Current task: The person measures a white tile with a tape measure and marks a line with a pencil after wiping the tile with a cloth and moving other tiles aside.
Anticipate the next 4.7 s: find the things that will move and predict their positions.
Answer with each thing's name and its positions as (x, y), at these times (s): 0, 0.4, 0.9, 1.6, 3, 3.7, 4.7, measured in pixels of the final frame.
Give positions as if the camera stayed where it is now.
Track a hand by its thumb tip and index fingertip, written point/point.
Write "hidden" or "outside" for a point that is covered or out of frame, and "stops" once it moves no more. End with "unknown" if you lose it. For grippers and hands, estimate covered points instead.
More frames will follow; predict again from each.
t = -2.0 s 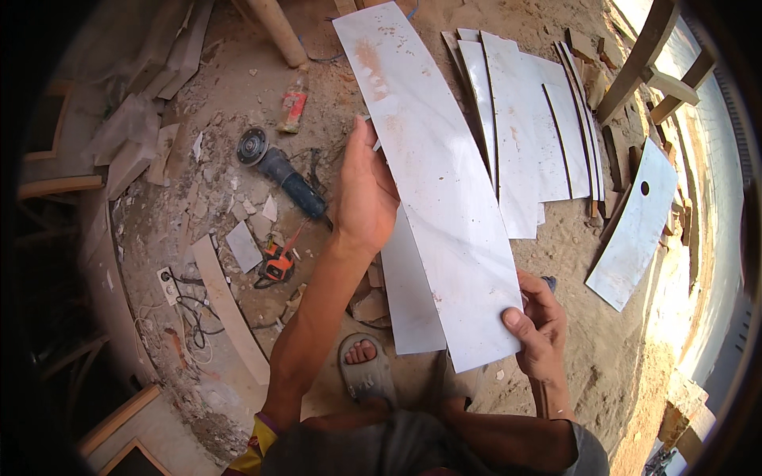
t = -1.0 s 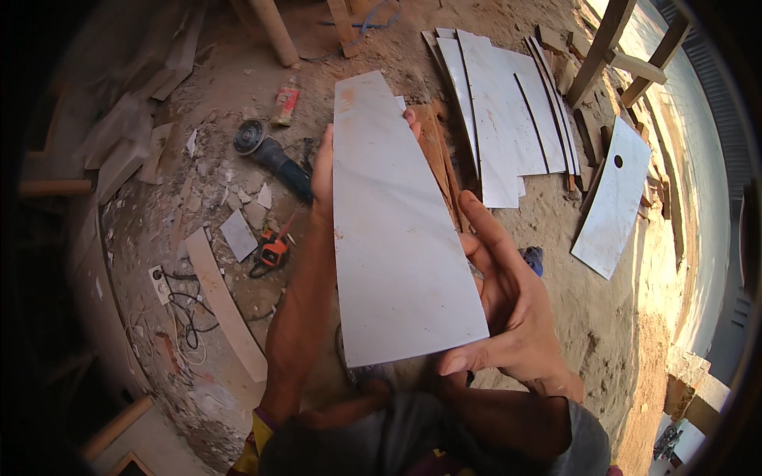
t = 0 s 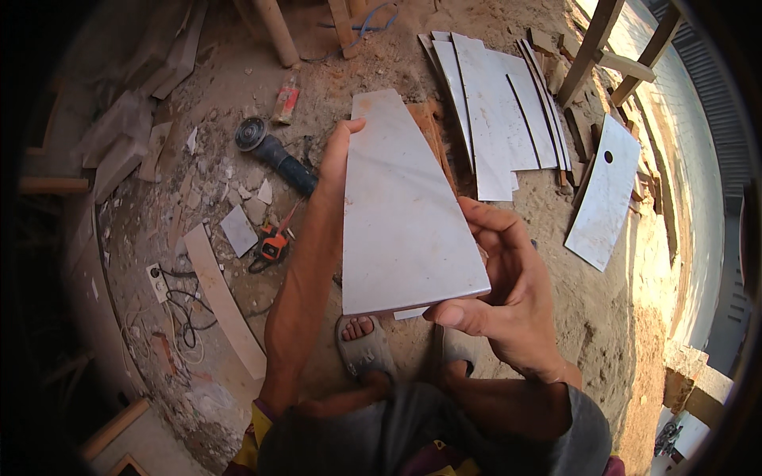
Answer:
rust-stained white tile strip: (399, 200) (395, 197) (407, 202) (545, 157) (557, 138) stops
notched white tile: (486, 113) (486, 113) (486, 113) (486, 113) (512, 118) (542, 116) (511, 139)
wide white tile: (513, 107) (513, 107) (513, 107) (513, 107) (513, 107) (503, 96) (477, 100)
left hand: (359, 120)/(397, 127) (354, 122)/(393, 136) (365, 124)/(397, 130) (462, 167)/(460, 166) (499, 146)/(486, 141) (518, 147)/(507, 132) (472, 146)/(458, 145)
right hand: (428, 316)/(461, 208) (428, 313)/(464, 222) (452, 264)/(459, 226) (563, 204)/(555, 215) (499, 183)/(529, 156) (545, 192)/(564, 174) (502, 228)/(541, 204)

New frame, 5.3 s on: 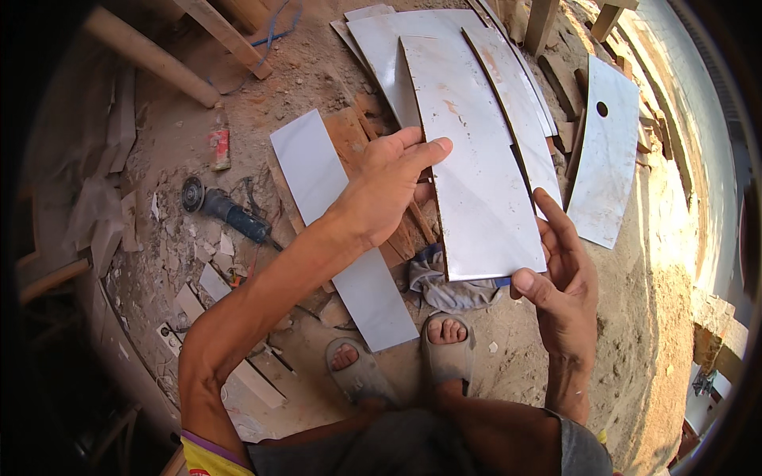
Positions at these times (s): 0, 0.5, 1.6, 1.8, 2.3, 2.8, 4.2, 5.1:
rust-stained white tile strip: (522, 113) (522, 113) (522, 113) (522, 113) (522, 113) (520, 84) hidden hidden
notched white tile: (470, 149) (469, 149) (477, 133) (471, 115) (463, 92) (491, 61) hidden hidden
wide white tile: (387, 65) (387, 65) (387, 65) (387, 65) (387, 65) (445, 45) hidden hidden
dirty tile strip with brown back: (395, 72) (395, 72) (395, 72) (395, 72) (395, 72) (395, 72) (421, 114) (323, 80)
left hand: (449, 141)/(454, 142) (423, 135)/(438, 134) (442, 169)/(433, 158) (419, 152)/(405, 145) (409, 138)/(412, 144) (451, 129)/(448, 118) (422, 174)/(470, 160) (358, 140)/(322, 52)
right hand: (511, 272)/(538, 200) (500, 285)/(535, 197) (515, 196)/(515, 195) (513, 167)/(520, 165) (451, 176)/(475, 139) (506, 146)/(490, 99) (551, 117)/(542, 73) (535, 125)/(532, 83)

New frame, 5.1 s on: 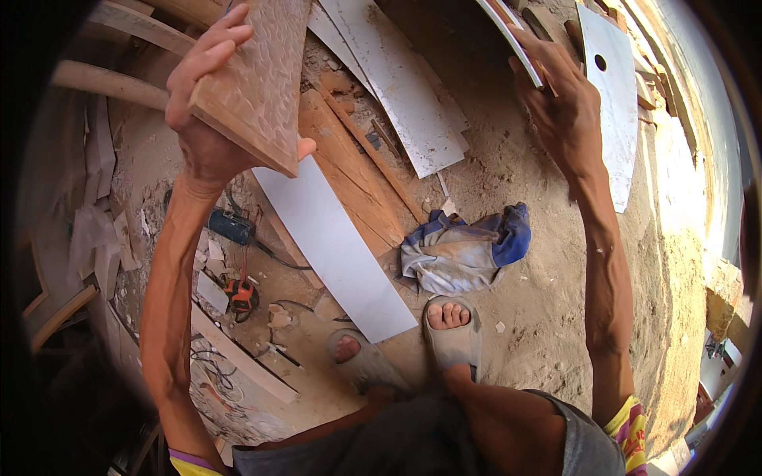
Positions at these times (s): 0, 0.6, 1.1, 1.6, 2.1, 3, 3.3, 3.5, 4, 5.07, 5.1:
rust-stained white tile strip: hidden (517, 60) (490, 15) (484, 16) (496, 20) (509, 66) (492, 75) stops
notched white tile: hidden (466, 29) (458, 2) (459, 6) (478, 8) (466, 58) (447, 67) stops
wide white tile: hidden (404, 16) outside outside outside (399, 50) (385, 64) stops
dirty tile strip with brown back: (260, 71) (168, 92) (188, 125) (184, 131) (381, 76) hidden hidden hidden hidden hidden hidden
clean white marbled tile strip: (324, 238) (324, 238) (324, 238) (324, 238) (324, 238) (324, 238) (326, 217) (333, 216) (268, 283) (331, 224) (336, 227)
left hand: (307, 129)/(229, 47) (190, 162)/(78, 111) (232, 224)/(119, 169) (243, 206)/(114, 157) (452, 184)/(495, 168) (353, 271)/(338, 278) (370, 327)/(359, 324) (384, 329)/(382, 314) (340, 413)/(353, 358) (392, 343)/(399, 323) (394, 345)/(402, 326)
right hand: (523, 83)/(512, 33) (483, 125)/(455, 72) (506, 117)/(472, 61) (508, 114)/(480, 54) (519, 105)/(498, 44) (453, 144)/(426, 101) (448, 149)/(419, 113) (450, 138)/(422, 106) (459, 130)/(410, 98) (364, 237)/(369, 221) (369, 239)/(377, 226)

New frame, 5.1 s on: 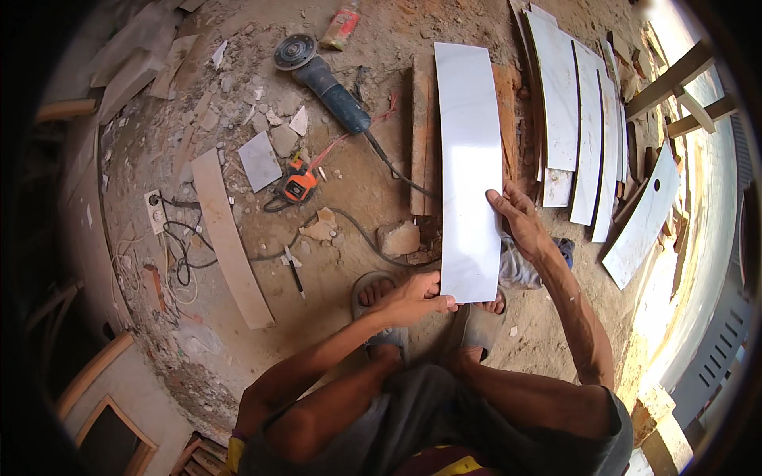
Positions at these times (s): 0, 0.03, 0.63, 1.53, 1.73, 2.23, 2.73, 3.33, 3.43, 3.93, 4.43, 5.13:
clean white marbled tile strip: (470, 167) (470, 171) (465, 171) (446, 128) (452, 135) (461, 143) stops
orange and black tape measure: (299, 184) (299, 184) (299, 184) (299, 184) (299, 184) (299, 184) (299, 184) (332, 208) (389, 247) (496, 271) (549, 254) (553, 256)
left hand: (453, 300)/(458, 286) (451, 303)/(457, 290) (414, 294)/(420, 295) (395, 23)/(384, 15) (435, 24)/(431, 17) (450, 17)/(443, 18) (272, 161)/(258, 152) (352, 233)/(316, 195) (405, 267)/(374, 221) (455, 262)/(455, 258) (443, 271)/(437, 268) (447, 267)/(445, 268)
right hand: (491, 193)/(486, 185) (492, 198)/(488, 193) (467, 74)/(466, 53) (521, 249)/(523, 251) (498, 261)/(499, 266) (492, 267)/(491, 272) (513, 264)/(512, 274) (430, 295)/(440, 227) (418, 306)/(428, 231) (493, 292)/(495, 250) (549, 278)/(550, 240) (553, 275)/(553, 242)

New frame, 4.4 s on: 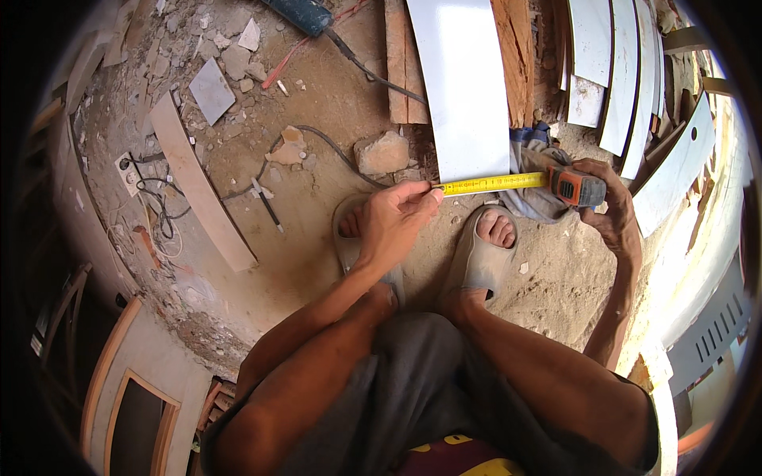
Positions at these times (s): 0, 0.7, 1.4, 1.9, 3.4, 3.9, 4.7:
clean white marbled tile strip: (464, 71) (464, 71) (464, 71) (464, 71) (464, 71) (453, 67) (452, 97)
orange and black tape measure: (576, 187) (580, 189) (522, 169) (494, 172) (568, 135) (613, 91) outside
left hand: (439, 195)/(434, 190) (444, 190)/(444, 190) (363, 118)/(382, 112) (444, 146)/(466, 137) (454, 142)/(440, 130) (449, 214)/(443, 205) outside
right hand: (572, 216)/(577, 169) (578, 213)/(580, 171) (522, 202)/(536, 151) (477, 202)/(506, 164) (553, 146)/(567, 124) (602, 104)/(615, 78) outside

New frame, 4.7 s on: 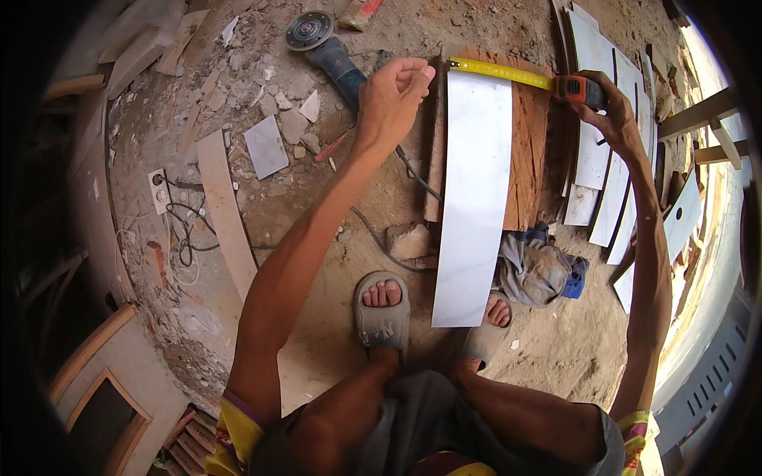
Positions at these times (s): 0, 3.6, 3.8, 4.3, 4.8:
black pencil with white cap: (300, 265) (300, 265) (298, 266) (352, 265) (444, 252)
left hand: (433, 73)/(426, 70) (304, 175)/(297, 174) (291, 244)/(284, 241) (328, 240)/(331, 225) (422, 234)/(431, 214)
right hand: (577, 106)/(578, 78) (625, 263)/(628, 221) (523, 256)/(528, 235) (420, 295)/(420, 279) (453, 261)/(447, 259)

